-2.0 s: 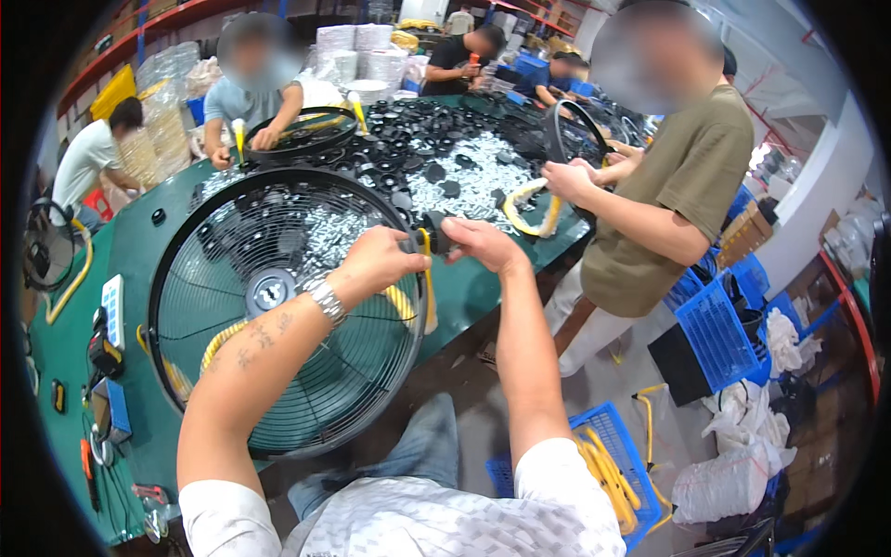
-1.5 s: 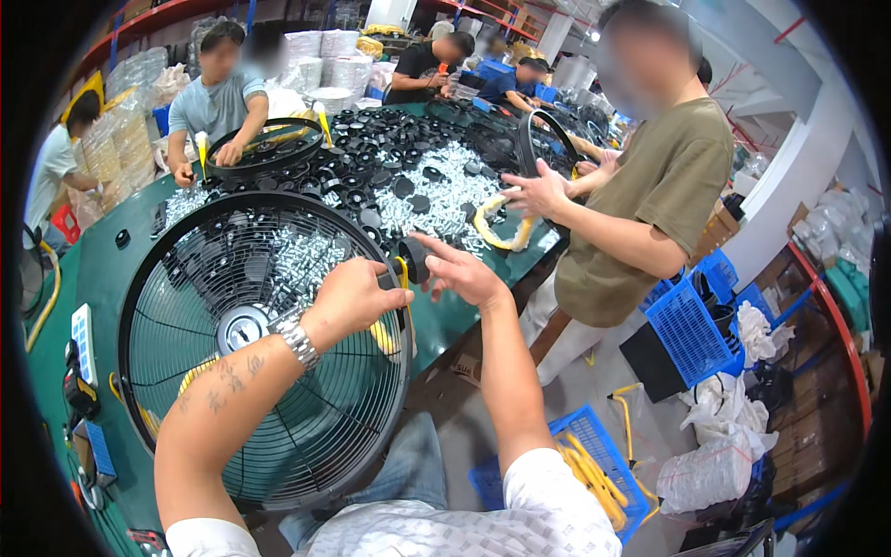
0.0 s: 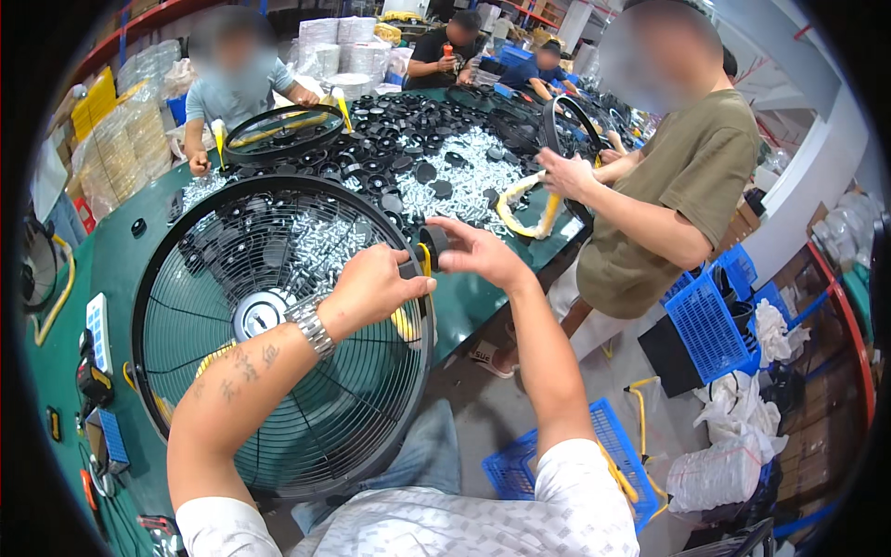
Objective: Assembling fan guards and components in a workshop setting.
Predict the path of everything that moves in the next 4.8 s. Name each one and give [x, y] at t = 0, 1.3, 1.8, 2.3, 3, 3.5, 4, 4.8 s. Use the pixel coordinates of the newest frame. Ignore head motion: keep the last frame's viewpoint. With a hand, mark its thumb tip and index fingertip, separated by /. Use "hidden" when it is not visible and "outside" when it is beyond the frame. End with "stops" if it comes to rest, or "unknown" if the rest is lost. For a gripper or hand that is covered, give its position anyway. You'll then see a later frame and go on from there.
round black wire fan guard: [278, 331] [253, 354] [255, 351] [280, 330] [279, 335] [248, 358] [210, 360] [205, 372]
yellow tubular fan stand: [223, 355] [219, 369] [219, 368] [222, 360] [220, 361] [212, 362] [156, 405] [183, 368]
left hand: [430, 287]/[413, 278] [107, 347]/[124, 332] [108, 367]/[117, 340] [112, 370]/[118, 341] [129, 366]/[137, 346] [135, 370]/[131, 366] [225, 300]/[227, 283] [237, 312]/[242, 292]
right hand: [445, 241]/[434, 230] [155, 361]/[146, 341] [155, 368]/[147, 343] [154, 368]/[149, 344] [151, 361]/[150, 346] [154, 366]/[146, 346] [166, 368]/[145, 353] [162, 362]/[143, 350]

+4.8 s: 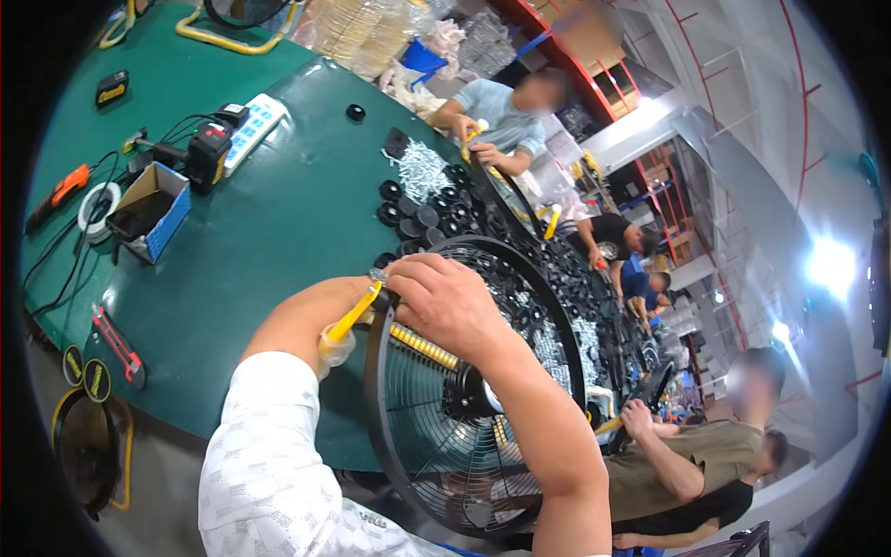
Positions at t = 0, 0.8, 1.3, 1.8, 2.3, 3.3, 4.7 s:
round black wire fan guard: [475, 387] [478, 410] [445, 443] [450, 445] [484, 438] [518, 402] [521, 379]
yellow tubular fan stand: [434, 352] [435, 361] [517, 296] [545, 304] [534, 313] [478, 375] [477, 382]
black plastic knob: hidden [358, 274] [358, 277] hidden hidden [353, 382] [413, 301]
left hand: [424, 314]/[436, 304] [368, 240]/[388, 239] [371, 240]/[386, 257] [381, 302]/[402, 273] [368, 335]/[369, 323] [384, 370]/[360, 364] [411, 298]/[423, 265]
right hand: [397, 312]/[392, 281] [394, 314]/[398, 288] [382, 325]/[397, 309] [392, 327]/[402, 308] [408, 346]/[416, 330] [432, 340]/[441, 319] [434, 333]/[448, 314]

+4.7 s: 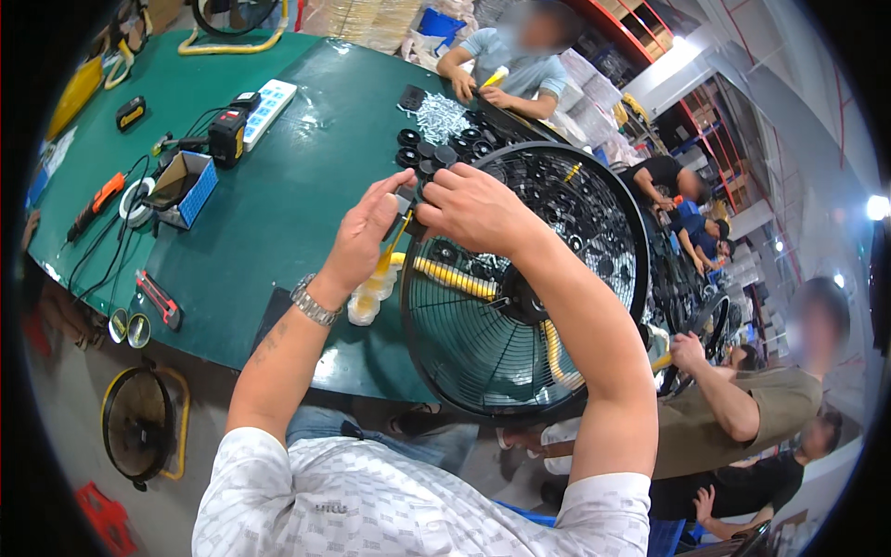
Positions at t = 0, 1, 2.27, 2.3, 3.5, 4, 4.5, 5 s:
black plastic knob: [398, 206] [392, 211] [393, 210] [391, 209] [396, 216] [395, 207] [391, 207] [380, 200]
left hand: [386, 198]/[407, 175] [384, 190]/[403, 178] [378, 197]/[398, 176] [377, 193]/[396, 173] [387, 200]/[408, 172] [383, 204]/[398, 176] [381, 213]/[387, 180] [370, 204]/[381, 175]
right hand: [426, 238]/[438, 218] [423, 234]/[433, 216] [423, 234]/[431, 216] [423, 233]/[430, 216] [422, 234]/[433, 216] [424, 233]/[432, 215] [420, 235]/[429, 216] [404, 236]/[413, 214]

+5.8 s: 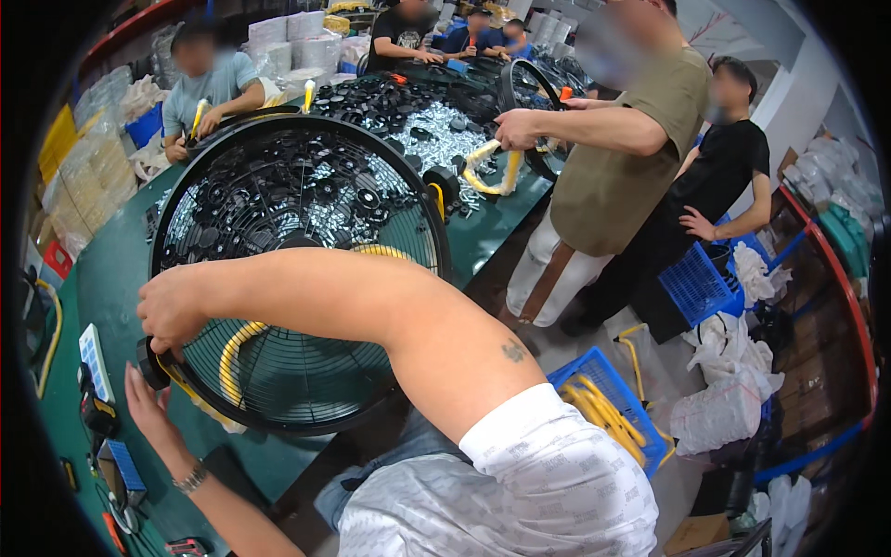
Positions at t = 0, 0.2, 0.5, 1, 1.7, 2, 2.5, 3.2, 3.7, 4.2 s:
round black wire fan guard: [299, 273] [299, 271] [298, 281] [300, 283] [296, 282] [294, 273] [297, 276] [296, 269] [300, 270] [308, 295]
yellow tubular fan stand: [258, 327] [258, 327] [277, 310] [271, 312] [271, 313] [268, 315] [272, 313] [262, 321] [339, 265] [348, 264]
left hand: [127, 370]/[129, 357] [131, 325]/[153, 333] [145, 393]/[133, 358] [143, 336]/[152, 333] [143, 351]/[146, 341] [120, 337]/[125, 327] [129, 331]/[144, 336] [148, 366]/[140, 339] [140, 353]/[136, 335] [128, 355]/[138, 336]
right hand: [182, 359]/[170, 340] [178, 352]/[170, 337] [187, 347]/[176, 334] [185, 349]/[172, 325] [178, 345]/[171, 324] [178, 345]/[169, 324] [179, 342]/[171, 323] [177, 344]/[168, 327] [172, 353]/[162, 329] [446, 174]/[443, 152]

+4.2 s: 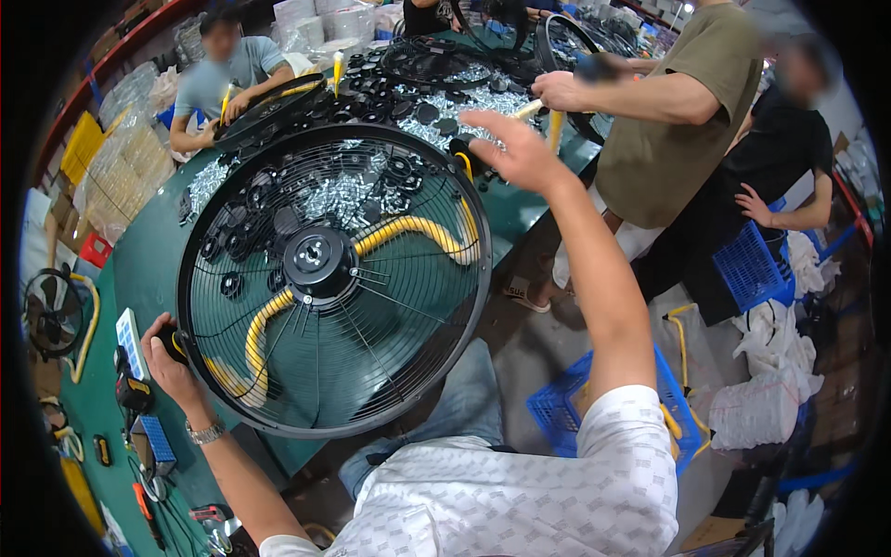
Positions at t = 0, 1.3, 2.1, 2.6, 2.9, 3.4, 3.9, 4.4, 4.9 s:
round black wire fan guard: [327, 273] [328, 275] [330, 277] [315, 276] [328, 279] [331, 281] [317, 277] [298, 274] [305, 271]
yellow tubular fan stand: [369, 241] [369, 241] [290, 288] [283, 293] [362, 238] [367, 235] [281, 292] [269, 303] [275, 298]
black plastic knob: [471, 156] [471, 156] [477, 152] [477, 150] [472, 150] [474, 154] [478, 158] [481, 143] [492, 139]
black plastic knob: [170, 343] [169, 349] [187, 346] [191, 346] [171, 344] [172, 342] [180, 347] [177, 342] [172, 346]
left hand: [153, 341]/[162, 322] [137, 329]/[148, 318] [167, 319]/[173, 318] [164, 323]/[171, 327] [166, 348]/[158, 327] [164, 330]/[168, 319] [159, 311]/[174, 320] [151, 316]/[163, 311] [157, 334]/[157, 306]
right hand: [465, 139]/[460, 115] [471, 124]/[465, 117] [459, 130]/[462, 141] [467, 131]/[460, 130] [435, 139]/[457, 142] [444, 143]/[453, 151] [462, 143]/[458, 140] [478, 119]/[467, 114] [467, 109]/[470, 110]

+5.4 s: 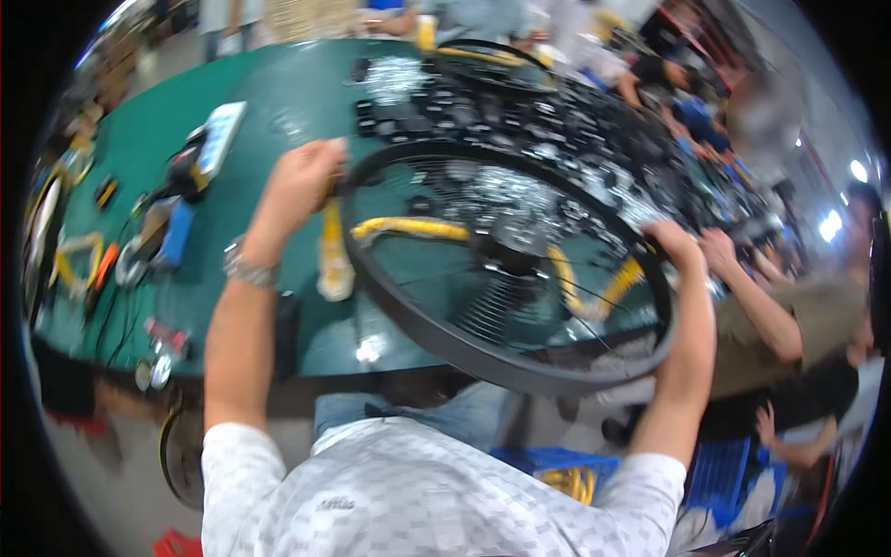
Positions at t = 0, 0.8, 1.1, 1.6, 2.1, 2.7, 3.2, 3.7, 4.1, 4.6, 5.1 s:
round black wire fan guard: [511, 253] [508, 239] [503, 240] [503, 242] [494, 242] [498, 245] [499, 228] [504, 225] [498, 236] [494, 241] [477, 263]
black plastic knob: [329, 181] [320, 182] [319, 180] [328, 191] [318, 184] [318, 197] hidden hidden hidden hidden hidden
left hand: [335, 141]/[340, 163] [303, 162]/[305, 121] [333, 171]/[336, 160] [339, 150]/[328, 164] [334, 141]/[322, 140] [341, 125]/[334, 134] [327, 150]/[328, 126] [331, 156]/[338, 147] stops
right hand: [640, 225]/[643, 234] [678, 214]/[672, 205] [650, 224]/[647, 236] [657, 231]/[651, 231] [670, 232]/[662, 222] [674, 232]/[667, 218] [680, 207]/[670, 201] [659, 203]/[651, 213] [668, 225]/[660, 219] [678, 235]/[671, 218] unknown

